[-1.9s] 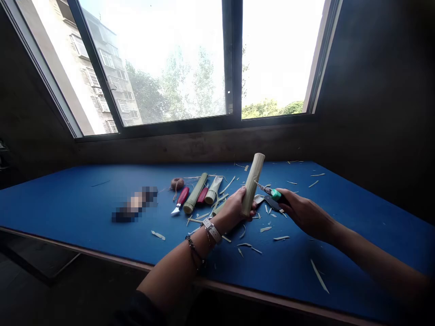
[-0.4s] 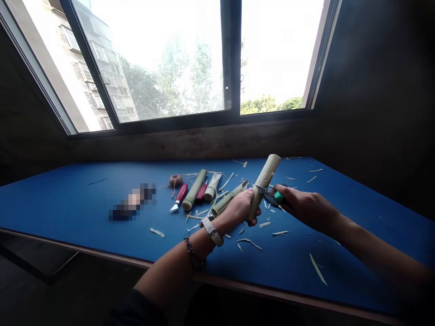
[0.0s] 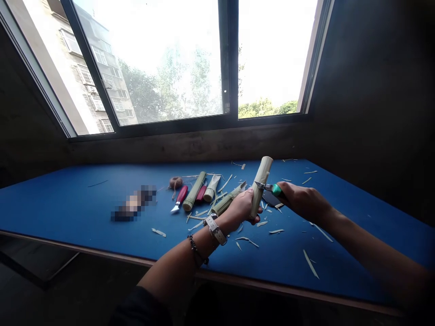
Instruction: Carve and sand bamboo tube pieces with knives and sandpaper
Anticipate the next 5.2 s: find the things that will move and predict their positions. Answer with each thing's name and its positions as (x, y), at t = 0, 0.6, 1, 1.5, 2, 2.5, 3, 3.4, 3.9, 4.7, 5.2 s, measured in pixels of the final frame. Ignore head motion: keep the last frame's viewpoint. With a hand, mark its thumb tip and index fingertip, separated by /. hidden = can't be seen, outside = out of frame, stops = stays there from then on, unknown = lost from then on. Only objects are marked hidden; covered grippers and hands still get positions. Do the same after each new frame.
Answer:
pale shaved bamboo tube: (260, 186) (256, 192) (254, 186) (314, 215) (260, 179) (267, 194) (261, 183) (260, 188) (268, 191) (262, 191) (262, 198)
green and black handled knife: (277, 190) (275, 171) (270, 172) (307, 166) (283, 170) (290, 178) (290, 170) (282, 174) (284, 175) (289, 174) (284, 177)
left hand: (251, 189)/(261, 198) (247, 193)/(260, 201) (248, 186)/(259, 196) (286, 204)/(300, 221) (254, 180)/(267, 191) (268, 197)/(275, 209) (254, 184)/(264, 195) (252, 188)/(262, 200) (260, 188)/(270, 201) (255, 190)/(265, 203) (257, 196)/(263, 206)
right hand: (277, 195)/(279, 192) (274, 175)/(279, 173) (271, 173)/(273, 174) (298, 167)/(302, 172) (281, 169)/(284, 170) (291, 174)/(291, 175) (289, 170)/(290, 169) (280, 175)/(281, 175) (282, 174)/(281, 174) (288, 172)/(287, 172) (278, 176)/(277, 175)

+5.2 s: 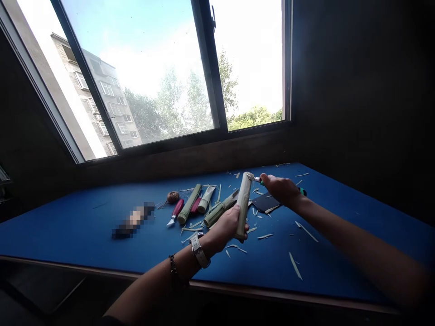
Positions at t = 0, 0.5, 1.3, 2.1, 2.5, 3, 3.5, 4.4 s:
pale shaved bamboo tube: (244, 204) (241, 213) (244, 182) (253, 196) (250, 196) (241, 189) (237, 192) (237, 187)
green and black handled knife: (266, 182) (275, 160) (259, 200) (275, 179) (304, 146) (259, 206) (256, 201) (257, 180)
left hand: (238, 203)/(246, 211) (233, 209)/(245, 223) (238, 188)/(253, 189) (243, 197)/(253, 203) (244, 199)/(252, 208) (234, 194)/(240, 200) (235, 196)/(243, 201) (250, 202)/(248, 203)
right hand: (260, 182)/(261, 181) (272, 163)/(273, 160) (256, 199)/(259, 199) (268, 182)/(273, 182) (292, 147)/(301, 148) (255, 207)/(259, 207) (255, 197)/(258, 197) (257, 177)/(258, 180)

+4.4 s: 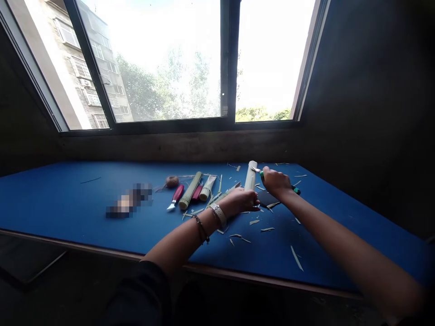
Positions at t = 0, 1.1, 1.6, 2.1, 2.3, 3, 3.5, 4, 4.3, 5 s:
pale shaved bamboo tube: (250, 180) (262, 186) (272, 190) (295, 199) (275, 189) (286, 196) (268, 187) (269, 196) (252, 196) (246, 230)
green and black handled knife: (266, 176) (291, 191) (291, 204) (332, 170) (293, 202) (328, 176) (284, 201) (285, 170) (263, 167) (295, 183)
left hand: (261, 196)/(260, 197) (280, 215)/(271, 202) (286, 217)/(281, 208) (306, 234)/(295, 224) (289, 217)/(283, 211) (296, 230)/(288, 222) (279, 218)/(274, 209) (285, 225)/(277, 222) (270, 218)/(264, 217) (269, 276)/(257, 256)
right hand: (267, 173)/(266, 176) (287, 190)/(294, 193) (289, 200)/(291, 206) (323, 170)/(327, 169) (293, 200)/(295, 201) (323, 174)/(326, 176) (281, 200)/(280, 200) (282, 168)/(283, 168) (262, 165)/(261, 165) (289, 186)/(290, 183)

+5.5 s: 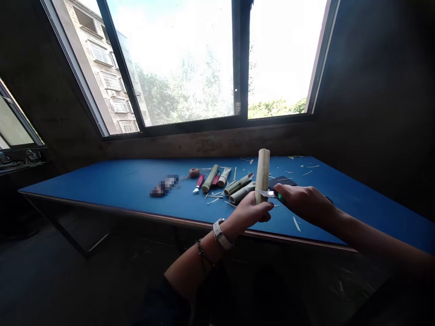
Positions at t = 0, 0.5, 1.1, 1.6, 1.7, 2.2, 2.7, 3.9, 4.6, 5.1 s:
pale shaved bamboo tube: (262, 179) (277, 191) (266, 184) (345, 245) (276, 199) (262, 190) (368, 260) (248, 187) (253, 186) (264, 185)
green and black handled knife: (280, 196) (301, 156) (283, 199) (318, 152) (323, 153) (282, 202) (313, 161) (267, 189) (314, 172) (284, 190)
left hand: (278, 203)/(268, 198) (289, 221)/(280, 217) (279, 208)/(271, 204) (320, 254)/(304, 254) (304, 237)/(293, 239) (279, 216)/(269, 213) (331, 278)/(317, 273) (262, 205)/(257, 207) (268, 203)/(261, 207) (278, 207)/(271, 208)
right hand: (279, 192)/(281, 196) (298, 156)/(301, 156) (282, 195)/(283, 197) (300, 152)/(302, 158) (311, 146)/(317, 152) (281, 200)/(283, 203) (300, 165)/(304, 170) (270, 187)/(268, 189) (308, 173)/(315, 174) (283, 187)/(284, 190)

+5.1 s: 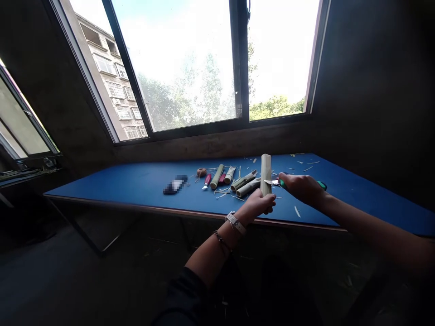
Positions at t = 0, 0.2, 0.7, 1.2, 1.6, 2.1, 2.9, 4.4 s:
pale shaved bamboo tube: (266, 177) (265, 181) (251, 181) (260, 178) (269, 179) (265, 178) (250, 184) (270, 185)
green and black handled knife: (283, 182) (282, 182) (265, 180) (294, 171) (281, 179) (284, 183) (266, 182) (305, 172)
left hand: (278, 195)/(272, 196) (280, 194)/(273, 198) (264, 190)/(262, 192) (269, 192)/(266, 197) (279, 197)/(275, 201) (275, 195)/(271, 198) (265, 196)/(261, 199) (288, 207)/(283, 212)
right hand: (282, 179)/(284, 182) (279, 177)/(282, 180) (266, 175)/(264, 176) (289, 171)/(292, 172) (282, 177)/(279, 177) (283, 181)/(283, 181) (268, 178)/(266, 180) (306, 171)/(306, 172)

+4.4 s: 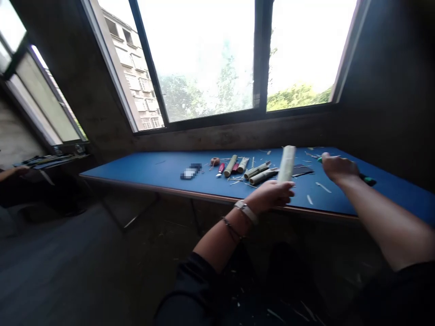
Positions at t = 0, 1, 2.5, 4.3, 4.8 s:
pale shaved bamboo tube: (286, 168) (316, 188) (299, 177) (276, 164) (278, 163)
green and black handled knife: (324, 160) (339, 149) (322, 177) (288, 165) (289, 165)
left hand: (303, 187)/(297, 193) (323, 216)/(314, 224) (288, 177)/(292, 166) unknown
right hand: (325, 159)/(324, 161) (325, 150)/(326, 153) (297, 185)/(290, 168) (272, 158)/(278, 155) (276, 156)/(283, 155)

